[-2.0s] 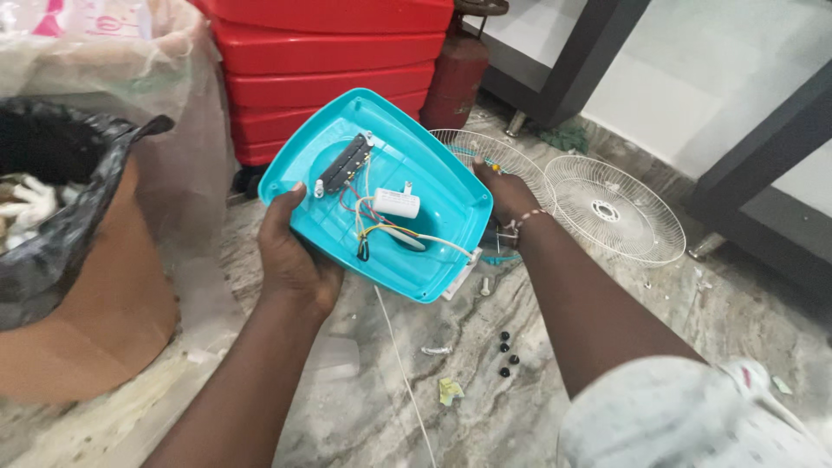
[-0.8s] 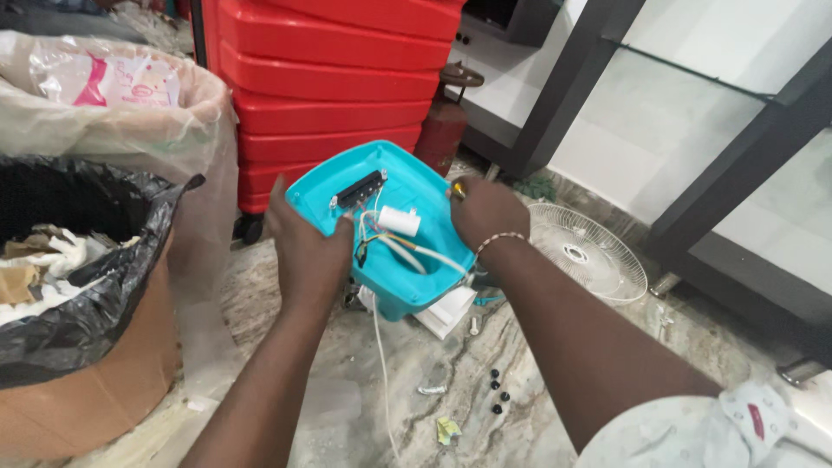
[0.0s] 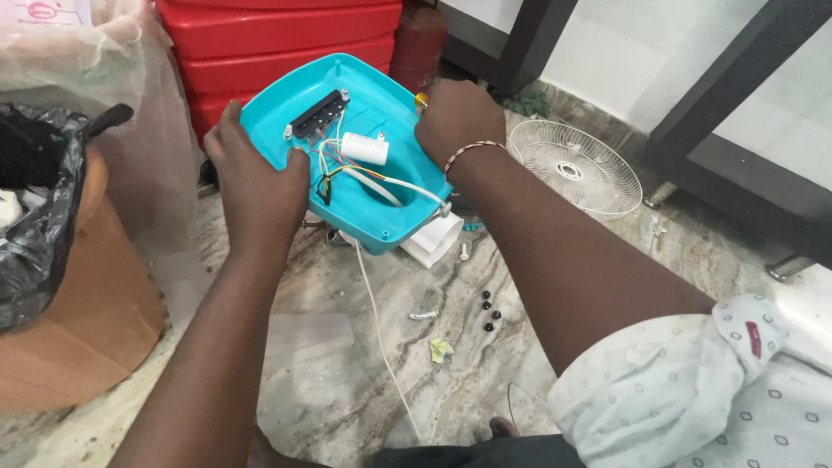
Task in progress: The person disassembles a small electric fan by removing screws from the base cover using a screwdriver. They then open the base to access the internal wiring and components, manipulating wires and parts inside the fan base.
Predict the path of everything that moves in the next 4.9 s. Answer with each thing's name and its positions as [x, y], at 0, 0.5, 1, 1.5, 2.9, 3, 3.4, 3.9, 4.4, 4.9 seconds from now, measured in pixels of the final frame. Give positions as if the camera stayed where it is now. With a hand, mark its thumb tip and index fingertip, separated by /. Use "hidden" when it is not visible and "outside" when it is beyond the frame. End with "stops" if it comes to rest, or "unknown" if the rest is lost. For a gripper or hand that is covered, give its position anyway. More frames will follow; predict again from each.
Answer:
teal fan base with wiring: [348, 149] [347, 145] [381, 176] [393, 210] [439, 255] [440, 253] [440, 258] [440, 259] [441, 259] [429, 264]
yellow-handled screwdriver: [421, 101] [422, 100] [430, 118] [454, 159] [466, 265] [459, 265] [451, 258] [449, 259] [452, 251] [445, 245]
left hand: [295, 149]/[230, 98] [306, 136]/[249, 94] [326, 131]/[280, 98] [334, 161]/[332, 166] [394, 242]/[386, 224] [394, 247]/[385, 225] [397, 255]/[383, 227] [396, 253]/[382, 227] [414, 248]/[393, 230] [418, 237]/[406, 234]
right hand: [435, 110]/[437, 108] [431, 111]/[428, 105] [435, 124]/[425, 109] [434, 157]/[446, 158] [473, 273]/[464, 258] [468, 273]/[458, 261] [458, 265]/[449, 253] [455, 264]/[448, 255] [457, 251]/[451, 256] [446, 246]/[449, 251]

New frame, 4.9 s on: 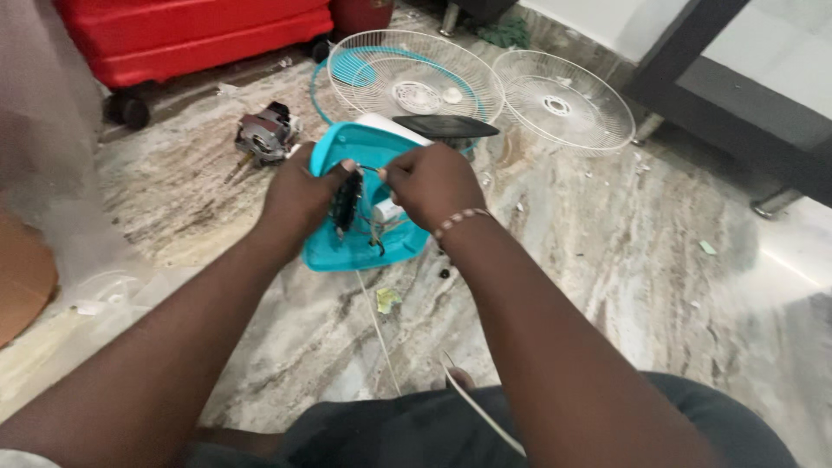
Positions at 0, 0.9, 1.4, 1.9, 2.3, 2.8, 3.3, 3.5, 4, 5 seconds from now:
yellow-handled screwdriver: [381, 173] [383, 194] [378, 180] [394, 209] [385, 183] [394, 217] [376, 177] [381, 187] [394, 211] [382, 192]
right hand: [381, 173]/[388, 181] [380, 181]/[354, 192] [381, 188]/[372, 190] [373, 185]/[368, 196] [377, 196]/[372, 179] [372, 187]/[362, 189] [379, 186]/[377, 185] [383, 190]/[378, 184] [381, 189]/[366, 183] [372, 183]/[362, 183]

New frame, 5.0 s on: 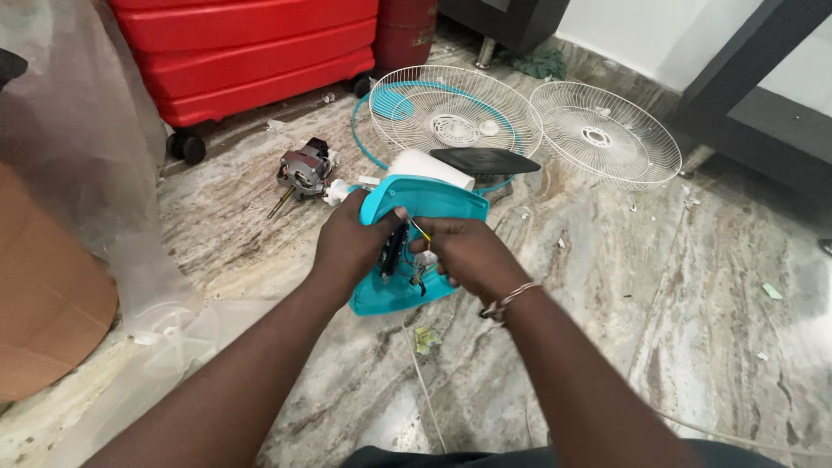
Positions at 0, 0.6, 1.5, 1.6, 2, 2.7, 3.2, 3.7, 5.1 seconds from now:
yellow-handled screwdriver: [428, 238] [446, 253] [443, 259] [445, 263] [424, 236] [444, 262] [423, 243] [438, 271] [421, 237]
right hand: [419, 230]/[407, 228] [425, 237]/[414, 229] [423, 233]/[416, 238] [421, 236]/[415, 236] [419, 244]/[417, 228] [432, 240]/[412, 235] [411, 246]/[406, 229] [416, 246]/[402, 233] [399, 233]/[417, 233]

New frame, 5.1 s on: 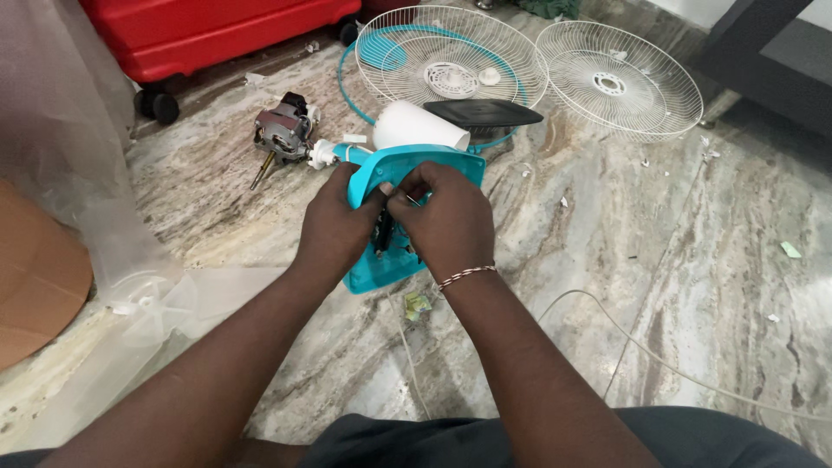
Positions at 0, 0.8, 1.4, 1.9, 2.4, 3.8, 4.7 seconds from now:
teal fan base with wiring: [407, 216] [407, 217] [414, 218] [411, 216] [410, 211] [416, 191] [417, 192]
yellow-handled screwdriver: [413, 200] hidden hidden [516, 308] [472, 318] [435, 272] [409, 250]
left hand: [389, 187]/[369, 174] [389, 190]/[371, 175] [393, 192]/[375, 186] [389, 239]/[362, 223] [375, 259]/[359, 228] [385, 237]/[367, 210] [377, 244]/[366, 214]
right hand: [389, 197]/[409, 196] [398, 200]/[405, 189] [455, 300]/[452, 291] [494, 279]/[486, 270] [430, 267]/[425, 250] [421, 249]/[407, 249] [407, 255]/[404, 244]

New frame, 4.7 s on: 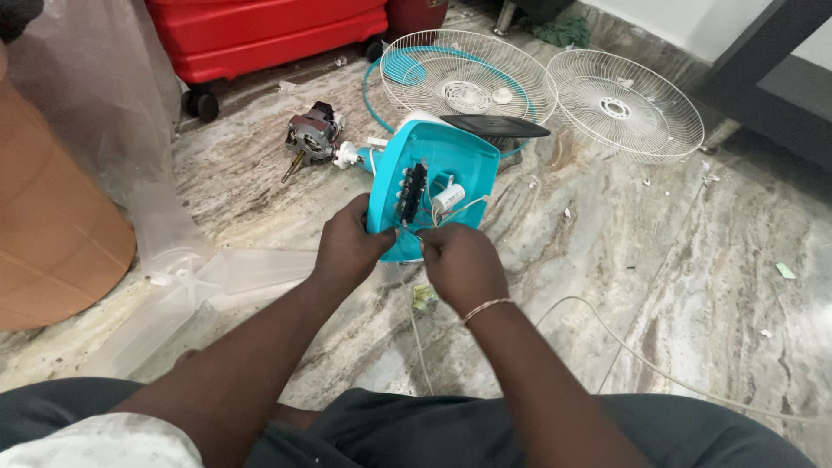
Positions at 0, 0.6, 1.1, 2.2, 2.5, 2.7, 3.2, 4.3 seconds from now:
yellow-handled screwdriver: [422, 241] [442, 267] [424, 248] [443, 266] [443, 273] [443, 277] [442, 288] [447, 272]
right hand: [421, 245]/[418, 235] [426, 251]/[410, 237] [419, 255]/[413, 235] [426, 252]/[415, 239] [419, 244]/[419, 245] [416, 245]/[410, 243] [418, 253]/[404, 245] [417, 249]/[412, 241]

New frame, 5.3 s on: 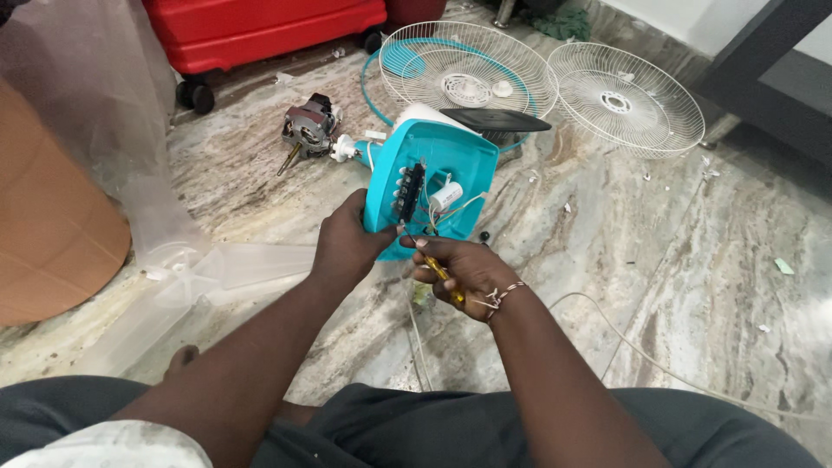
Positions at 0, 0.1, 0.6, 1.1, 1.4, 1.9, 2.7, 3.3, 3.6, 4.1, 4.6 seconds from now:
yellow-handled screwdriver: [439, 272] [443, 278] [430, 242] [445, 236] [436, 230] [417, 235] [432, 272] [442, 245] [445, 237] [437, 237] [439, 257]
right hand: [420, 241]/[406, 243] [417, 247]/[409, 246] [417, 248]/[423, 250] [408, 228]/[411, 238] [406, 236]/[412, 241] [404, 248]/[418, 237] [412, 233]/[410, 238] [416, 230]/[420, 232] [413, 231]/[421, 232] [421, 226]/[422, 237] [423, 233]/[421, 240]

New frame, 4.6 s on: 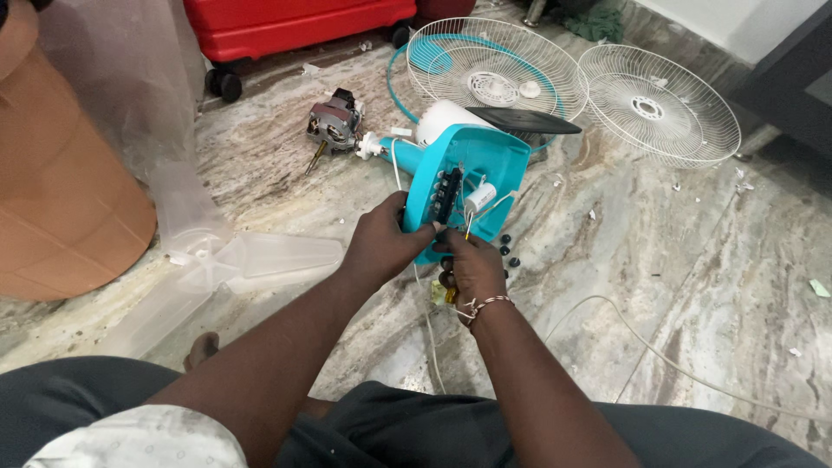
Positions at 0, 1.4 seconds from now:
yellow-handled screwdriver: [460, 257] [472, 245]

